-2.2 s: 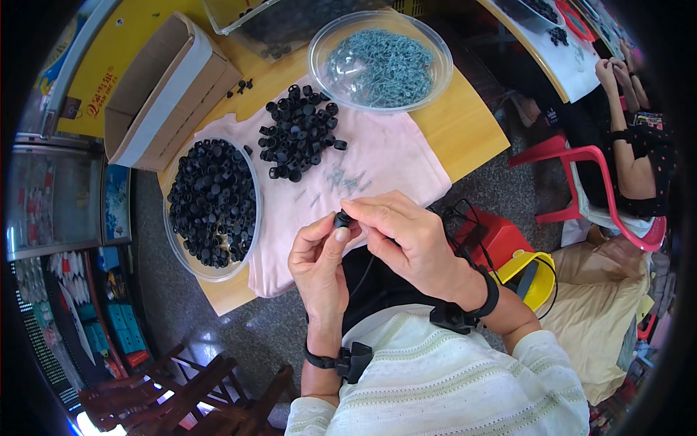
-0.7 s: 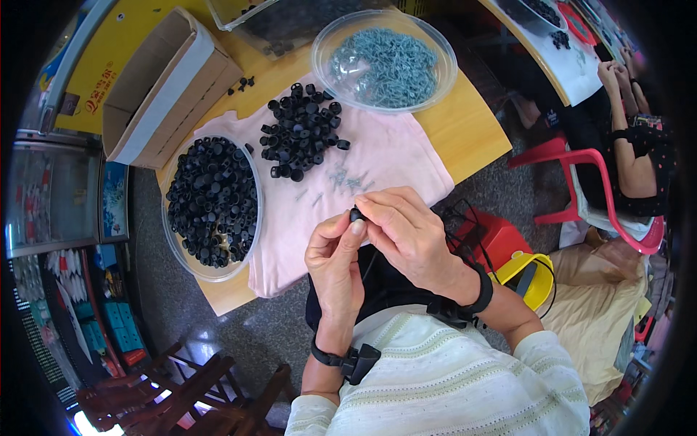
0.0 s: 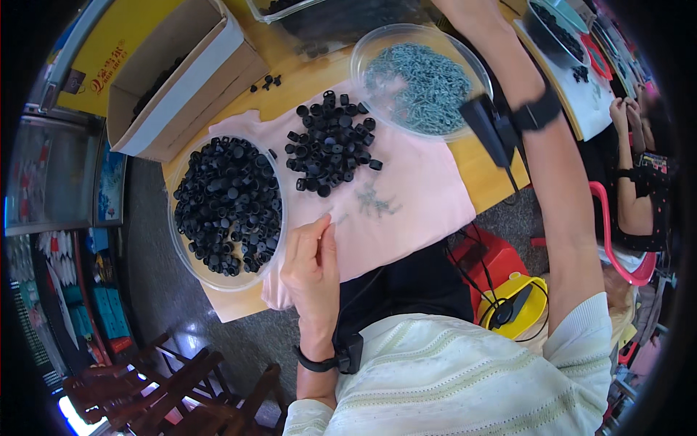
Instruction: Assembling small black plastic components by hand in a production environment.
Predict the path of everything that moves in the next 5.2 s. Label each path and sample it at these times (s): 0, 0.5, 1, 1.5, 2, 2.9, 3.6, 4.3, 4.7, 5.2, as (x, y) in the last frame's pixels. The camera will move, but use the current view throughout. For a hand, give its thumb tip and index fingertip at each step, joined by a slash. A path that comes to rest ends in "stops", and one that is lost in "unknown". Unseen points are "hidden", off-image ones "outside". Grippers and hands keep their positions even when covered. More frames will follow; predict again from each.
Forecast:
small black plastic insert: hidden hidden (339, 179) (363, 225) (366, 242) (376, 232) (392, 242) (384, 248) (384, 251) (392, 227)
tiny metal spring: hidden hidden hidden hidden hidden hidden (375, 240) (377, 255) (378, 251) hidden
left hand: (324, 232)/(321, 218) (334, 200)/(323, 188) (343, 187)/(336, 179) (359, 234)/(356, 229) (362, 252)/(357, 245) (336, 229)/(330, 218) (368, 248)/(367, 232) (369, 261)/(357, 254) (372, 261)/(367, 256) (340, 215)/(329, 197)
right hand: outside (376, 94)/(381, 81) (387, 205)/(391, 199) (375, 235)/(377, 221) (381, 248)/(375, 235) (384, 240)/(379, 228) (407, 241)/(391, 235) (399, 251)/(381, 241) (395, 254)/(382, 242) (398, 238)/(392, 223)

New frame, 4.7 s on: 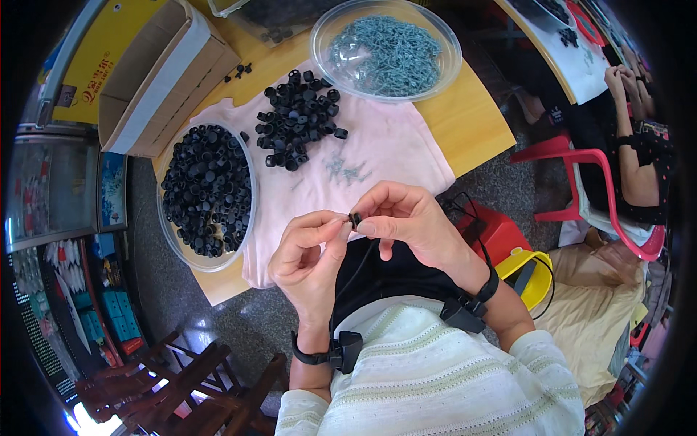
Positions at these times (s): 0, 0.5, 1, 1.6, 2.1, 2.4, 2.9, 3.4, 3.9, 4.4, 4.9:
small black plastic insert: (355, 220) (364, 196) (361, 200) (363, 202) (358, 209) (357, 217) (365, 215) (348, 226) (345, 227) (342, 230) (337, 229)
round black plastic cap: hidden hidden hidden (304, 168) (333, 203) (335, 213) (331, 215) (320, 229) (323, 228) (326, 228) (329, 228)
left hand: (344, 231)/(337, 226) (314, 189)/(302, 171) (311, 169)/(294, 168) (311, 171)/(296, 167) (336, 216)/(325, 187) (335, 224)/(323, 204) (335, 230)/(318, 210) (321, 241)/(308, 220) (322, 241)/(308, 220) (321, 241)/(310, 219) (330, 245)/(315, 223)
right hand: (366, 223)/(354, 212) (371, 207)/(365, 192) (368, 208)/(362, 194) (371, 209)/(364, 196) (368, 220)/(355, 199) (368, 227)/(355, 205) (372, 223)/(361, 200) (364, 235)/(360, 211) (360, 237)/(362, 220) (358, 237)/(360, 224) (358, 239)/(350, 222)

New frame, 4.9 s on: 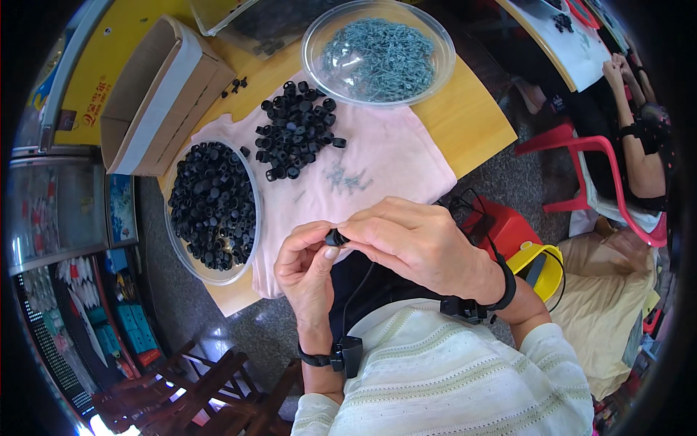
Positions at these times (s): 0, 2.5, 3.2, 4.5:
left hand: (335, 253)/(319, 233) (299, 194)/(291, 179) (315, 167)/(307, 160) (356, 236)/(353, 223)
right hand: (362, 247)/(352, 231) outside (362, 176)/(360, 166) (374, 232)/(364, 217)

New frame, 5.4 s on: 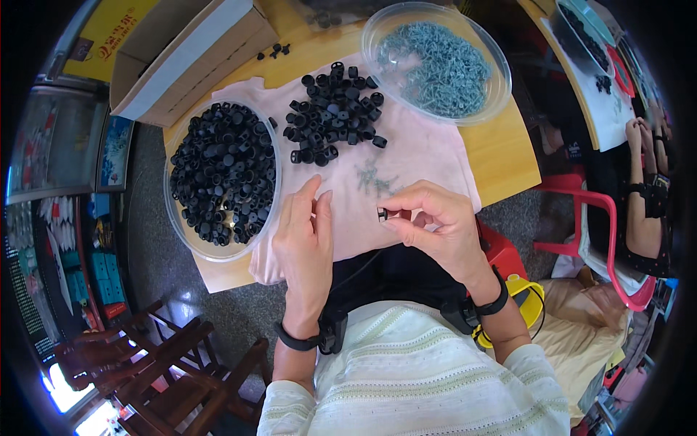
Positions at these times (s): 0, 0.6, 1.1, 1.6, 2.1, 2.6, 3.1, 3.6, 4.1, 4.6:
small black plastic insert: (382, 215) (401, 213) (392, 233) (394, 235) (396, 237) (403, 213) (422, 187) (401, 227) (392, 242) (369, 249)
round black plastic cap: (379, 142) (379, 142) (379, 142) (379, 142) (379, 142) (379, 142) (381, 142) (382, 199) (362, 237) (341, 251)
left hand: (327, 201)/(319, 184) (347, 218)/(345, 209) (369, 249)/(374, 243) (372, 253)/(382, 248) (379, 252)/(382, 241) (385, 221)/(391, 212) (362, 150)/(372, 132) (368, 212)/(365, 191) (355, 245)/(348, 219) (337, 257)/(325, 234)
right hand: (390, 226)/(385, 206) (414, 219)/(397, 202) (404, 240)/(389, 222) unknown

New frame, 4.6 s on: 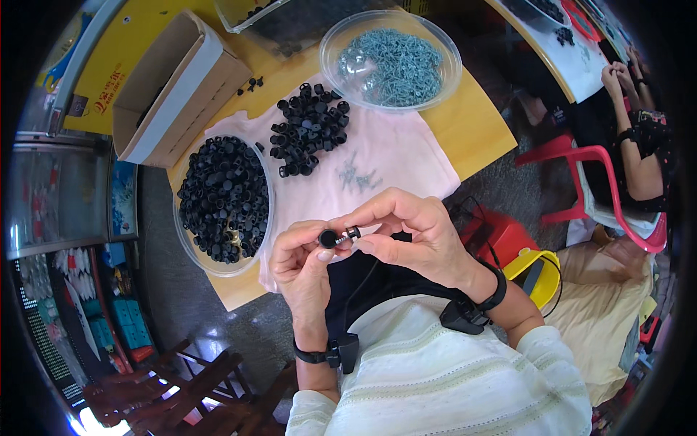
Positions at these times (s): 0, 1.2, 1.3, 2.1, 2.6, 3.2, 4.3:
round black plastic cap: (328, 239) (345, 231) (347, 231) (350, 232) (347, 228) (351, 219) (369, 26)
left hand: (329, 249)/(315, 230) (346, 246)/(332, 227) (345, 245)/(333, 227) (348, 247)/(338, 230) (349, 244)/(334, 226) (353, 235)/(337, 215) (323, 190)/(315, 179)
right hand: (366, 243)/(352, 223) (367, 241)/(361, 222) (368, 241)/(360, 224) (372, 240)/(359, 217) (371, 236)/(358, 216) (370, 230)/(356, 204) (379, 45)/(375, 19)

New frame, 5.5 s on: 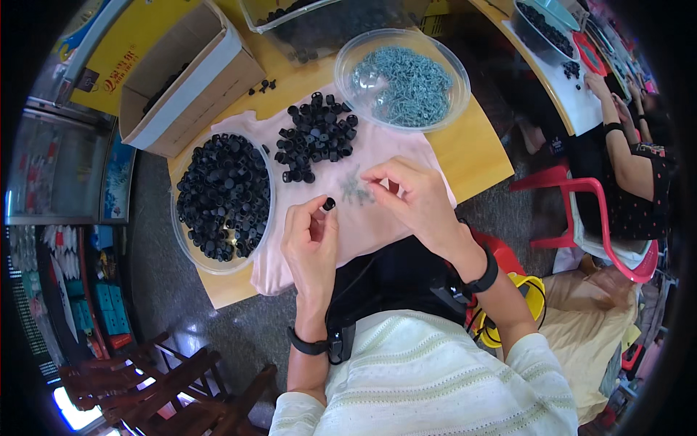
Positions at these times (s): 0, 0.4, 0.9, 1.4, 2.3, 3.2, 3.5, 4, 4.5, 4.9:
round black plastic cap: (329, 204) (312, 207) stops
small black plastic insert: hidden hidden hidden (331, 166) (352, 219) (376, 235) (389, 215) (398, 207) (369, 218) (362, 234)
left hand: (334, 215)/(326, 201) (318, 217)/(310, 201) (315, 211)/(308, 193) (320, 225)/(315, 209) (349, 235)/(341, 216) (368, 247)/(365, 228) (362, 206)/(362, 190) (358, 177)/(357, 172) (345, 228)/(340, 215) (342, 241)/(335, 234)
right hand: (374, 190)/(372, 180) (324, 168)/(316, 155) (327, 178)/(320, 166) (355, 186)/(348, 175) (356, 228)/(361, 218) (391, 235)/(376, 228) (398, 219)/(388, 211) (406, 213)/(398, 201) (385, 221)/(370, 210) (377, 235)/(361, 227)

